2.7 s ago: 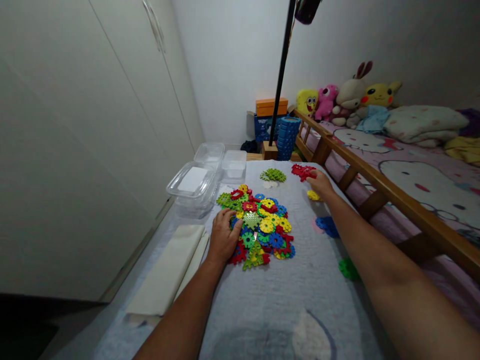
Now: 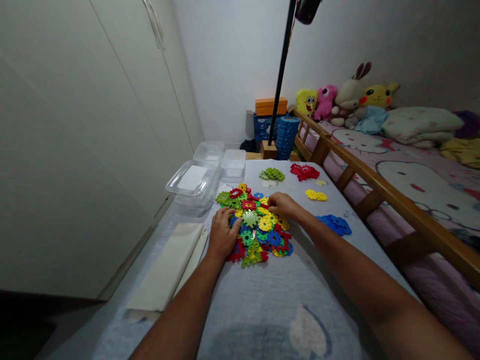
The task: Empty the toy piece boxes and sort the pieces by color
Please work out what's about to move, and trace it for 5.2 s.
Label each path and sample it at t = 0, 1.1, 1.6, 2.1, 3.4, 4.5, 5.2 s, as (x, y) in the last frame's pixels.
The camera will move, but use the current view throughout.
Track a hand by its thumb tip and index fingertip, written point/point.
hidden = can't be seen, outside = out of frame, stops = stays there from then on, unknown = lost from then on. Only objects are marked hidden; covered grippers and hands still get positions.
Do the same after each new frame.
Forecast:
yellow gear piece: (264, 202) (264, 202) (264, 202) (264, 202) (295, 194) hidden hidden

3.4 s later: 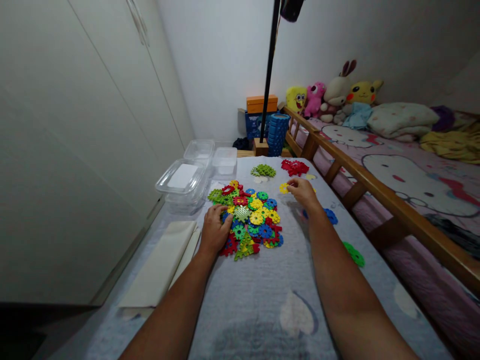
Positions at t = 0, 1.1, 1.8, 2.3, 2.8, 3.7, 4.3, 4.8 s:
blue gear piece: (270, 204) (270, 204) (272, 200) (313, 205) (315, 215) hidden hidden hidden
yellow gear piece: (274, 216) (274, 216) (274, 216) (274, 216) (274, 216) (274, 216) (280, 214) (307, 192)

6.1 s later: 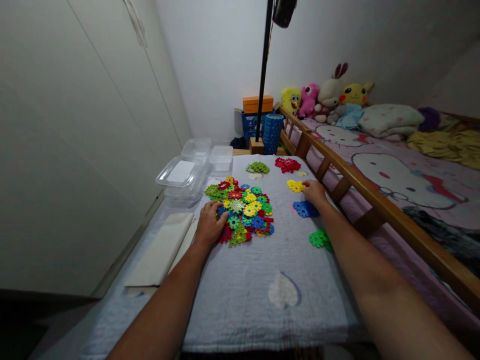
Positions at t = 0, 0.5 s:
right hand: (305, 191)/(299, 185) (267, 211)/(265, 208)

